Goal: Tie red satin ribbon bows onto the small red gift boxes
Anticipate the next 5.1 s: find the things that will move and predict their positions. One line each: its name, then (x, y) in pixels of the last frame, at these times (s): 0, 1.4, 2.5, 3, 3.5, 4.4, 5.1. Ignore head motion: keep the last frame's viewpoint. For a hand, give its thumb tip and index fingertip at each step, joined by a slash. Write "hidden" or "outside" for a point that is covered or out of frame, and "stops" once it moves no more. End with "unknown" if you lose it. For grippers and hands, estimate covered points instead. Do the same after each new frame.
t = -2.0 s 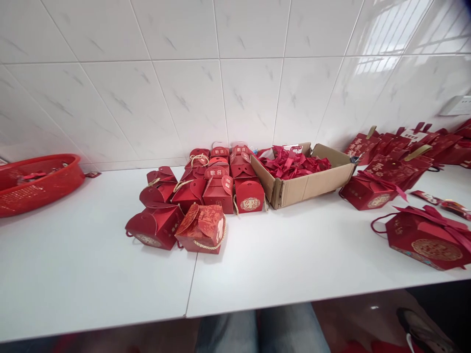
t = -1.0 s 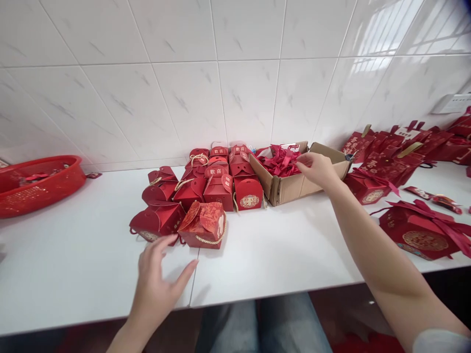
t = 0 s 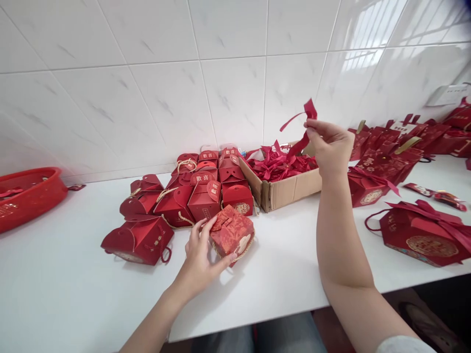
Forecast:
small red-orange patterned gift box with gold cord: (232, 233) (220, 231) (228, 238) stops
red satin ribbon: (306, 126) (289, 212) (274, 232) (275, 234) (272, 235) (247, 247) (255, 243)
left hand: (232, 250)/(216, 219) (199, 282)/(197, 299) (223, 233)/(233, 217) (225, 230)/(232, 218) (227, 209)/(230, 213) (221, 233)/(214, 215) (201, 220)/(212, 207)
right hand: (310, 129)/(306, 122) (381, 124)/(363, 123) (258, 215)/(270, 213) (260, 214)/(271, 211) (240, 215)/(249, 214) (232, 183)/(238, 184) (224, 211)/(231, 216)

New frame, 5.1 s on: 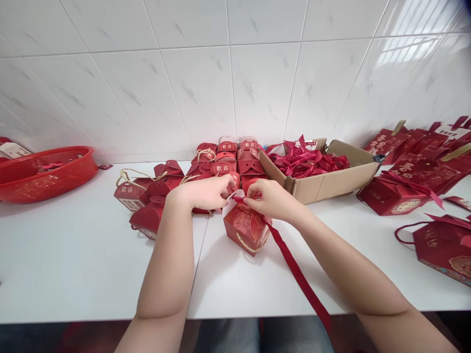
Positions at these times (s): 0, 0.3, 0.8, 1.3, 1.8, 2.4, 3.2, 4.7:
small red-orange patterned gift box with gold cord: (247, 228) (246, 227) (246, 228) (246, 229) (233, 223) (227, 227) (237, 232) (247, 233)
red satin ribbon: (277, 236) (275, 236) (274, 236) (273, 236) (259, 227) (243, 226) (229, 210) (261, 202)
left hand: (223, 207)/(233, 196) (223, 208)/(232, 197) (219, 207)/(231, 198) (231, 200)/(229, 204) (196, 137)/(194, 139) (206, 144)/(206, 143) (175, 130)/(170, 130) (226, 221)/(228, 225)
right hand: (246, 200)/(253, 206) (246, 199)/(253, 205) (245, 201)/(252, 207) (240, 200)/(241, 205) (270, 235)/(283, 229) (244, 203)/(225, 188) (247, 221)/(249, 221) (311, 146)/(311, 159)

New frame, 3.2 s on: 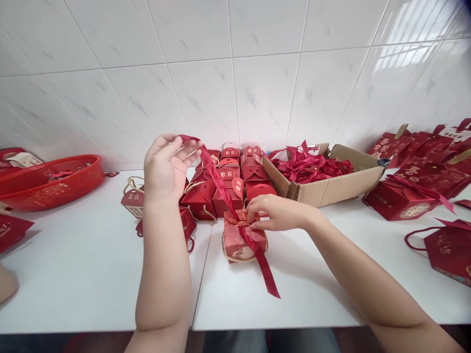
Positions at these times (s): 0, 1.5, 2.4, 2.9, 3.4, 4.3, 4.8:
small red-orange patterned gift box with gold cord: (244, 238) (251, 240) (262, 244) (263, 246) (262, 245) (270, 251) (270, 253)
red satin ribbon: (235, 216) (267, 208) (284, 216) (284, 220) (266, 220) (273, 219) (286, 230)
left hand: (183, 139)/(179, 140) (233, 227)/(235, 232) (232, 225)/(231, 226) (205, 205)/(196, 204) unknown
right hand: (254, 227)/(256, 227) (316, 152)/(316, 165) (349, 154)/(347, 166) (332, 161)/(326, 155) (293, 170)/(287, 164) (309, 149)/(303, 148) (328, 143)/(317, 147)

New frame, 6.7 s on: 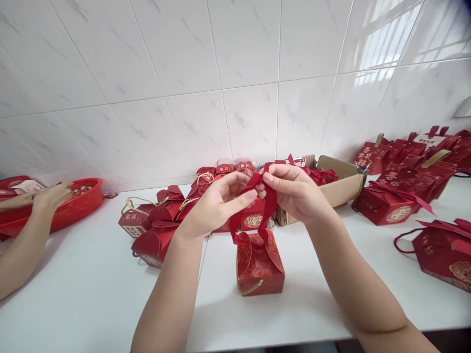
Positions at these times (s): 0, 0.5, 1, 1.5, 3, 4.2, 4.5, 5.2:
red satin ribbon: (255, 196) (250, 204) (246, 207) (248, 219) (256, 249) stops
right hand: (263, 174)/(265, 184) (262, 195)/(255, 199) (255, 189)/(252, 194) (308, 212)/(306, 212) (270, 255)/(260, 231) (274, 244)/(276, 240) (273, 253)/(290, 264) (277, 253)/(296, 255)

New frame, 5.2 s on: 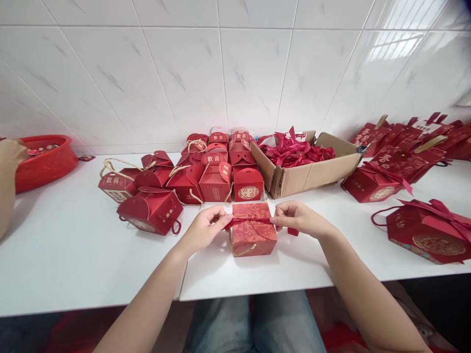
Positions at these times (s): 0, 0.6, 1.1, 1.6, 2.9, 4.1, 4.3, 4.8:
red satin ribbon: (251, 220) (254, 219) (274, 210) (269, 215) (256, 216) (249, 209) stops
left hand: (232, 215)/(220, 225) (233, 217)/(239, 217) (271, 221)/(266, 208) (259, 205)/(259, 207) (237, 212)/(223, 228) (244, 213)/(242, 213) (247, 218)/(242, 217) (249, 217)/(246, 214)
right hand: (270, 221)/(288, 224) (271, 222)/(279, 228) (293, 221)/(276, 212) (267, 214)/(260, 211) (257, 218)/(257, 220) (251, 211)/(257, 218) (252, 212)/(267, 204) (253, 213)/(249, 209)

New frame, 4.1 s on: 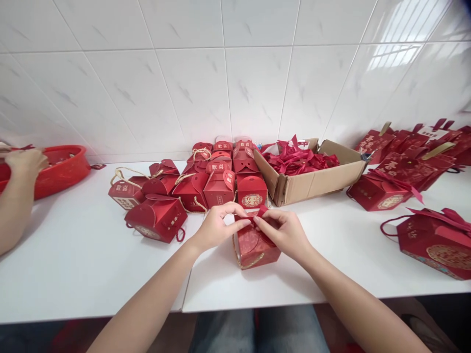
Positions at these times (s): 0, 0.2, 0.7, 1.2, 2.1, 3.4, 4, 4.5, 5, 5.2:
right hand: (256, 219)/(262, 226) (256, 220)/(272, 213) (257, 222)/(253, 217) (258, 223)/(252, 220) (258, 217)/(257, 225) (257, 222)/(257, 219) (259, 218)/(257, 225) (259, 215)/(257, 223) (257, 218)/(253, 220) (257, 223)/(256, 219)

